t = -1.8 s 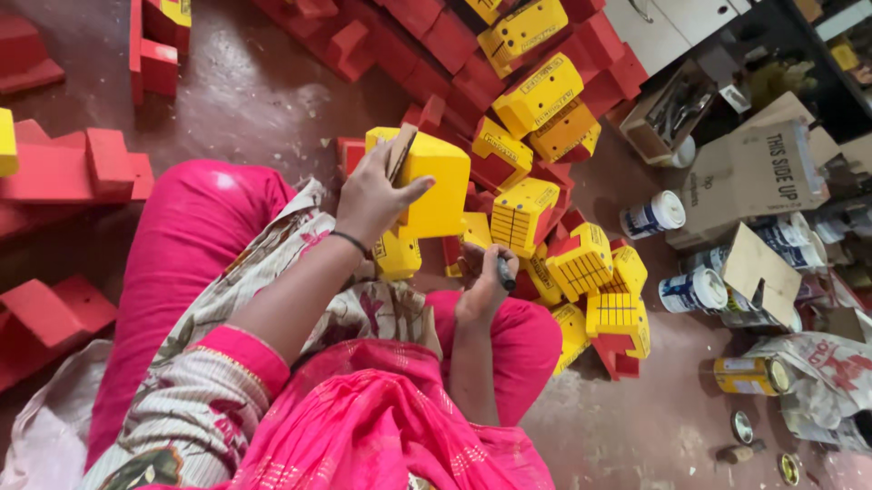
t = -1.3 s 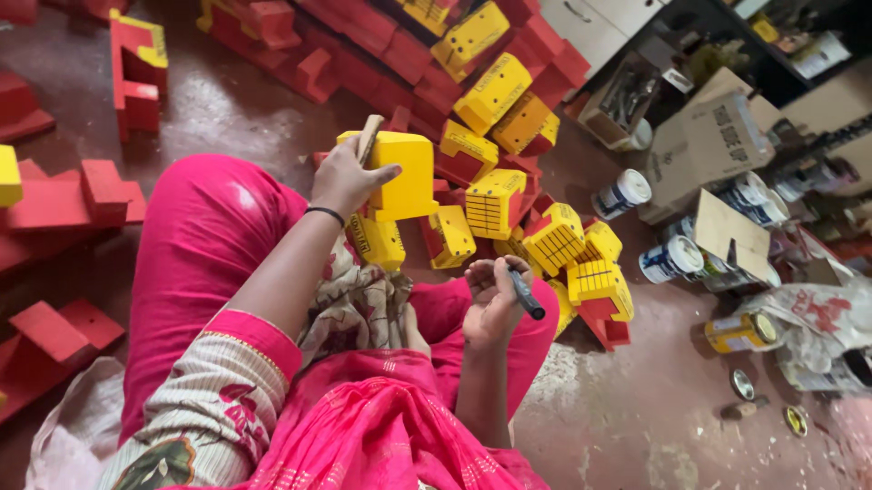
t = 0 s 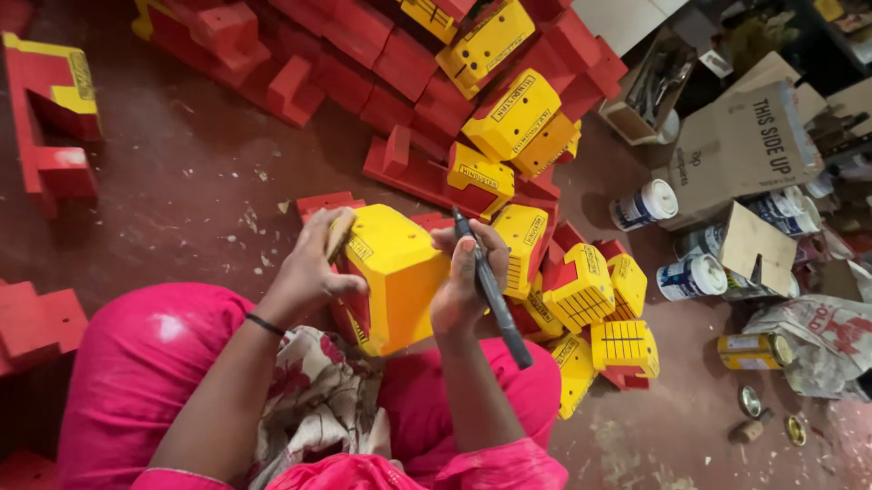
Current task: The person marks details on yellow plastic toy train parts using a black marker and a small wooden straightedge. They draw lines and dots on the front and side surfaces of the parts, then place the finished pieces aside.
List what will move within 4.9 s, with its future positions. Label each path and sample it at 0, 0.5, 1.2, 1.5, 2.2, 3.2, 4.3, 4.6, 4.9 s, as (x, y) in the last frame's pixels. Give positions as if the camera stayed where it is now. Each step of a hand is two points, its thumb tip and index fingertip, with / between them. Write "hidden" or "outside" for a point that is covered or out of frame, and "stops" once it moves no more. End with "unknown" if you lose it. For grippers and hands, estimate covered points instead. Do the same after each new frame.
yellow and red toy truck body: (388, 276) (392, 291) (396, 308) (403, 313) (412, 319) stops
black permanent marker: (492, 289) (515, 332) (539, 326) (567, 339) (571, 313) (575, 349) (534, 327) (542, 332) (555, 332)
small wooden straightedge: (337, 235) (330, 254) (326, 281) (327, 251) (345, 255) (350, 260) stops
left hand: (376, 286)/(344, 199) (367, 299)/(337, 236) (366, 307)/(336, 275) (348, 259)/(329, 265) (354, 258)/(349, 268) (360, 262)/(348, 277) (362, 259)/(353, 274) stops
right hand: (470, 243)/(474, 227) (510, 295)/(507, 268) (510, 287)/(524, 261) (512, 321)/(510, 294) (518, 328)/(502, 309) (509, 355)/(519, 328) (477, 326)/(474, 319) (491, 338)/(480, 332) (494, 342)/(486, 336)

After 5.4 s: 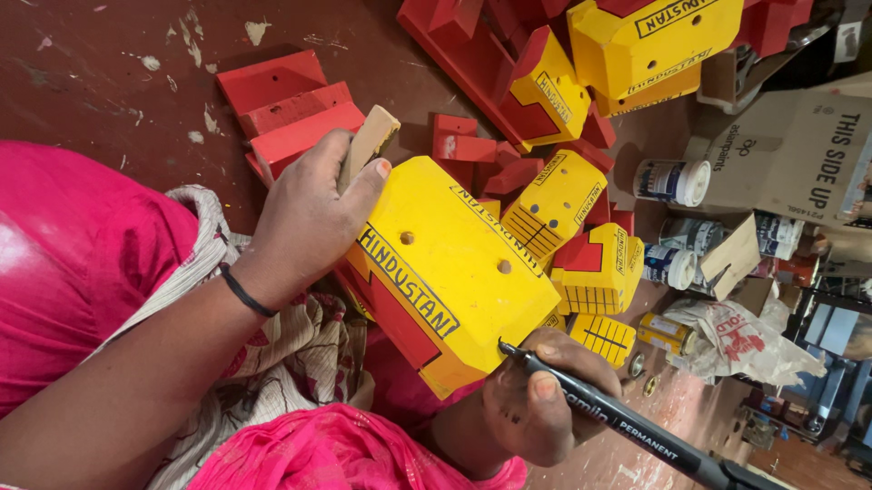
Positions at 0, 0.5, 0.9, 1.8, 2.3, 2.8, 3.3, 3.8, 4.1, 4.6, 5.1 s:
black permanent marker: (634, 426) (628, 423) (643, 428) (612, 435) (626, 432) (618, 431) (638, 432) (623, 437) (620, 432) (627, 435) (647, 412)
right hand: (534, 372)/(546, 385) (556, 375)/(568, 364) (563, 387)/(568, 384) (539, 384)/(544, 393) (540, 376)/(547, 388) (541, 379)/(551, 386) (545, 379)/(549, 388) (528, 373)/(545, 391) (544, 381)/(544, 389) (536, 362)/(551, 390) (591, 363)/(600, 340)

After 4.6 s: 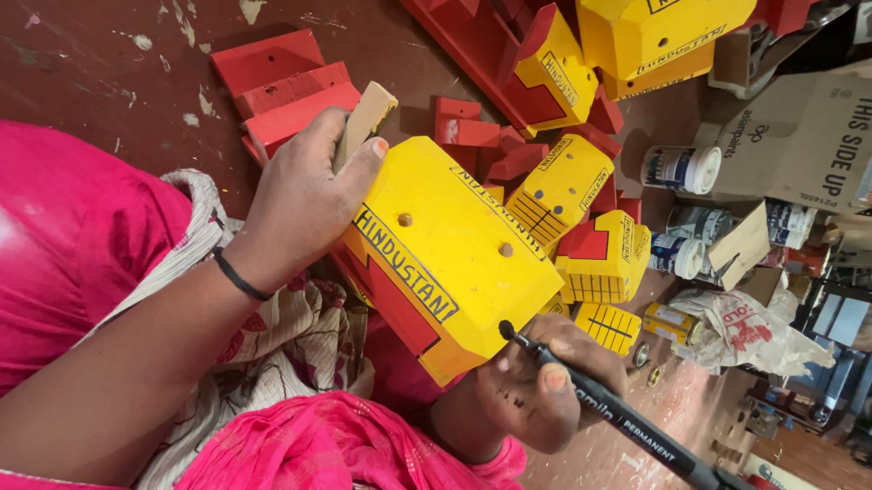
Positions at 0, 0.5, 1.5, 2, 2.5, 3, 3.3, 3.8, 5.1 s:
black permanent marker: (629, 419) (651, 397) (656, 391) (659, 394) (667, 385) (662, 389) stops
right hand: (537, 346)/(552, 373) (593, 347)/(603, 325) (589, 333)/(593, 317) (595, 343)/(603, 323) (603, 331)/(613, 318) (598, 333)/(602, 315) (597, 336)/(604, 315) stops

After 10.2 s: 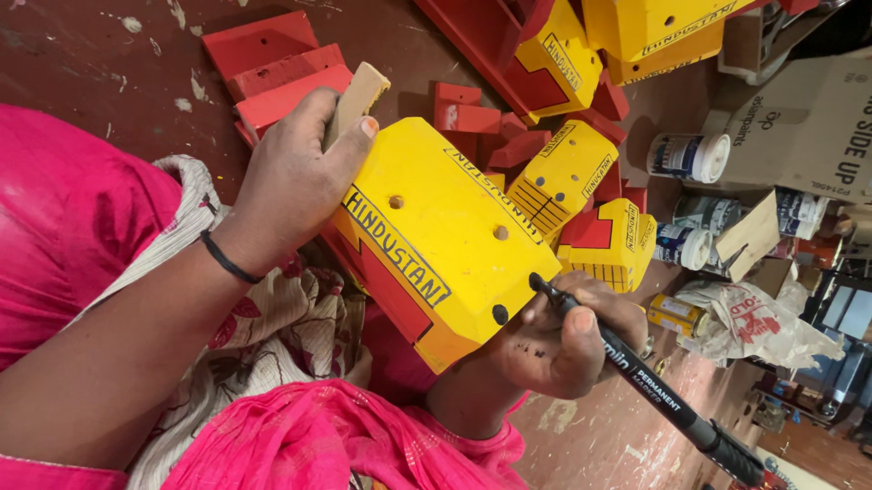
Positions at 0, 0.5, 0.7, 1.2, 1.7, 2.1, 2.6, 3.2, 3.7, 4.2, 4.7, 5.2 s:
yellow and red toy truck body: (418, 234) (417, 234) (417, 234) (416, 234) (415, 229) (401, 180) (396, 137) (391, 148) (375, 134) (369, 126) (398, 177) (399, 171)
black permanent marker: (650, 382) (646, 384) (644, 389) (645, 383) (622, 313) (586, 205) hidden hidden (428, 227) (449, 229) (335, 334) (297, 344)
small wooden straightedge: (354, 105) (354, 104) (353, 105) (353, 104) (351, 97) (288, 91) (283, 154) (282, 162) (214, 34) (409, 217) (389, 248) (370, 233)
left hand: (365, 122)/(348, 133) (366, 122)/(346, 135) (366, 122)/(345, 136) (363, 123)/(346, 136) (367, 104)/(346, 116) (345, 34)/(334, 63) (342, 90)/(334, 97) (316, 91)/(328, 82) outside (427, 206)/(418, 176) (413, 198)/(410, 166) (389, 220)/(427, 185)
right hand: (589, 324)/(587, 299) (587, 326)/(592, 308) (590, 324)/(597, 303) (593, 325)/(594, 305) (647, 282)/(633, 255) (572, 160)/(566, 145) (460, 135)/(446, 105) (427, 167)/(410, 134) (420, 167)/(408, 161) (468, 183)/(485, 169) (317, 296)/(365, 296) (264, 289)/(323, 294)

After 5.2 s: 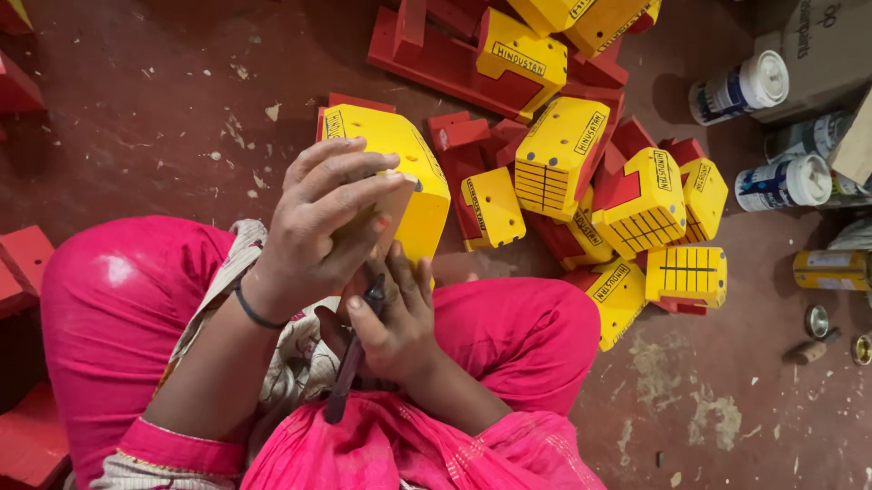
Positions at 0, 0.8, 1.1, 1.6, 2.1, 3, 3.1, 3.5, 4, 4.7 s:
yellow and red toy truck body: (384, 184) (386, 189) (390, 191) (397, 194) (401, 193) (402, 188) (403, 189) (399, 188) (400, 186) (390, 190)
black permanent marker: (354, 347) (484, 349) (510, 283) (505, 295) (503, 300) (481, 369) (477, 376) (468, 376) (481, 379) (496, 329)
small wooden straightedge: (379, 238) (372, 253) (374, 254) (382, 261) (383, 258) (382, 258) (381, 258) (379, 254) (381, 251) (230, 245)
left hand: (385, 220)/(394, 179) (385, 223)/(390, 189) (393, 223)/(399, 190) (407, 225)/(415, 197) (410, 219)/(415, 197) (410, 208)/(418, 191) (410, 209)/(416, 192) (407, 201)/(413, 189) (411, 198)/(416, 184) (106, 171)/(111, 167)
right hand: (325, 312)/(358, 296) (460, 326)/(461, 268) (458, 246)/(479, 227) (461, 259)/(474, 234) (457, 257)/(473, 234) (427, 323)/(441, 309) (421, 331)/(437, 318) (415, 334)/(429, 319) (416, 343)/(432, 341) (497, 303)/(512, 272)

